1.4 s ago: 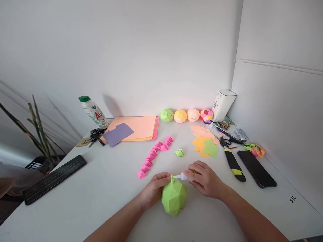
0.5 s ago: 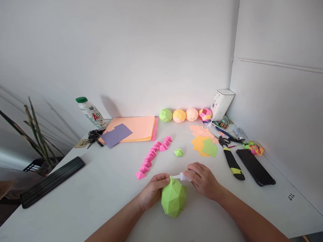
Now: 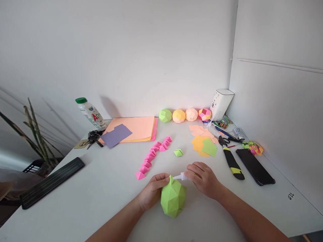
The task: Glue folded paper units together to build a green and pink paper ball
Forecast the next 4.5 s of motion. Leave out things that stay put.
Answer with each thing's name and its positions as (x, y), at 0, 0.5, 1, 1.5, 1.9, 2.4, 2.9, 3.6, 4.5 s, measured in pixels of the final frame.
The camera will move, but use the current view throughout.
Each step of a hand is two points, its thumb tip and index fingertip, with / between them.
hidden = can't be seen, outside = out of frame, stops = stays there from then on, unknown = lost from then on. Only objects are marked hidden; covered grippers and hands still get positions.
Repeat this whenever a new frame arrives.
half-built green paper ball: (173, 198) (172, 198) (174, 199) (176, 201) (176, 202) (177, 207) stops
small glue bottle with yellow label: (185, 176) (185, 177) (196, 166) (196, 161) stops
left hand: (171, 178)/(171, 183) (171, 178)/(171, 183) (171, 182)/(171, 185) (171, 186)/(174, 187) (172, 186)/(174, 189) (174, 189)/(176, 194) (174, 191)/(175, 194) stops
right hand: (192, 173)/(185, 174) (192, 174)/(185, 175) (193, 169)/(193, 161) (191, 165)/(196, 156) (201, 173)/(197, 167) (181, 192)/(181, 191) (181, 193)/(184, 191) (181, 192)/(183, 192) (181, 192)/(178, 193)

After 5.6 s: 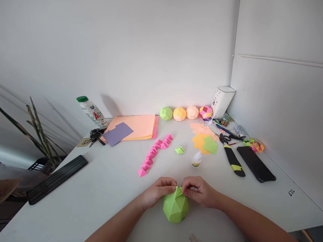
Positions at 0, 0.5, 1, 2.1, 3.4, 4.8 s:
half-built green paper ball: (176, 206) (178, 208) (179, 208) (179, 210) (178, 203) (179, 179)
left hand: (177, 188)/(175, 193) (178, 190)/(175, 196) (178, 190)/(175, 195) (178, 191)/(174, 196) (177, 186)/(172, 192) (167, 171)/(178, 171)
right hand: (182, 191)/(183, 196) (179, 191)/(180, 190) (178, 189)/(180, 188) (178, 193)/(179, 188) (178, 187)/(182, 193) (189, 171)/(189, 175)

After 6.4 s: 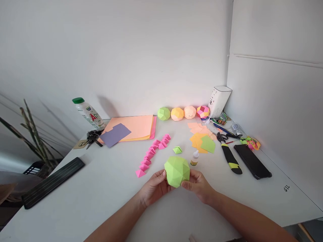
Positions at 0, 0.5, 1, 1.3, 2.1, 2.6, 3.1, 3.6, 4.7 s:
half-built green paper ball: (177, 172) (172, 174) (172, 201) (178, 196) (173, 192) stops
small glue bottle with yellow label: (195, 158) (195, 158) (195, 158) (195, 158) (195, 158) (193, 168) (186, 174) (184, 174) (183, 174)
left hand: (168, 171)/(175, 172) (164, 176)/(171, 176) (172, 200)/(172, 198) (172, 192)/(175, 187) (173, 186)/(173, 184) (174, 184)/(174, 182) (173, 182)/(175, 183) (171, 177)/(173, 179) (170, 177)/(171, 181)
right hand: (182, 184)/(178, 177) (178, 190)/(175, 186) (179, 187)/(179, 186) (185, 186)/(188, 184) (196, 159)/(201, 157) (190, 172)/(186, 165) (184, 182)/(181, 171) (194, 170)/(184, 171) (194, 172)/(183, 171)

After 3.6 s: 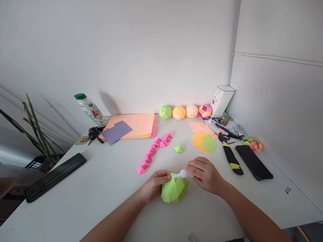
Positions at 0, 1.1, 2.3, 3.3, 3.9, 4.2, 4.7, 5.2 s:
half-built green paper ball: (175, 189) (174, 191) (173, 191) (173, 191) (174, 191) (177, 194) (179, 196) (181, 203)
small glue bottle with yellow label: (186, 173) (185, 173) (184, 172) (184, 174) (190, 164) (195, 161) (194, 161) (193, 162)
left hand: (173, 176)/(174, 178) (172, 176)/(172, 179) (171, 176)/(171, 180) (171, 176)/(170, 181) (171, 178)/(171, 180) (172, 183)/(172, 189) (173, 186)/(173, 191) (174, 190)/(175, 195)
right hand: (195, 169)/(186, 170) (195, 171)/(185, 170) (192, 171)/(183, 171) (191, 173)/(184, 174) (194, 167)/(188, 161) (192, 164)/(193, 157) (193, 164)/(196, 150) (180, 185)/(181, 191)

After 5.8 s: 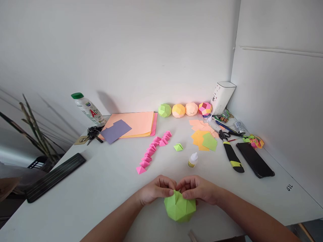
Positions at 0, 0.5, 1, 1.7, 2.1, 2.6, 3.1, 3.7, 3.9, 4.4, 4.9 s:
half-built green paper ball: (180, 206) (177, 211) (175, 209) (174, 208) (174, 208) (174, 209) (174, 209) (178, 189) (179, 183) stops
left hand: (174, 193)/(174, 196) (174, 195)/(174, 198) (174, 192)/(172, 196) (175, 191)/(172, 196) (176, 192)/(173, 196) (176, 193)/(172, 197) (177, 192)/(173, 196) (169, 170)/(175, 170) (174, 185)/(176, 164) (176, 186)/(177, 166) (176, 187)/(177, 166)
right hand: (183, 198)/(178, 190) (182, 201)/(180, 194) (181, 198)/(180, 193) (181, 197)/(181, 196) (181, 196)/(181, 195) (179, 196)/(180, 193) (178, 195)/(179, 190) (185, 180)/(188, 178) (186, 176)/(189, 175) (183, 186)/(183, 174) (181, 189)/(182, 176)

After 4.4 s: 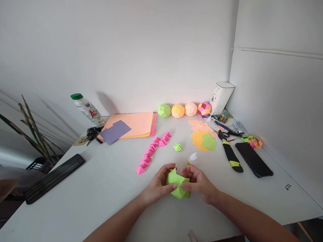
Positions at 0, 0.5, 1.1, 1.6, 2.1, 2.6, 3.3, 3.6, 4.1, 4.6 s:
half-built green paper ball: (179, 184) (179, 185) (177, 182) (178, 171) (181, 172) (177, 183) (176, 177) (177, 184) (175, 196) (174, 202)
small glue bottle with yellow label: (192, 159) (192, 159) (192, 159) (192, 159) (192, 159) (192, 159) (192, 159) (193, 159) (188, 163) (194, 172)
left hand: (175, 186)/(176, 166) (176, 188)/(176, 166) (176, 189)/(176, 167) (174, 178)/(172, 158) unknown
right hand: (182, 186)/(182, 174) (180, 189)/(181, 176) (183, 183)/(182, 173) (184, 177)/(185, 171) (181, 184)/(182, 175) (182, 181)/(180, 175) (195, 173)/(192, 172) (193, 163)/(197, 151) (189, 171)/(191, 158) (195, 175)/(194, 166)

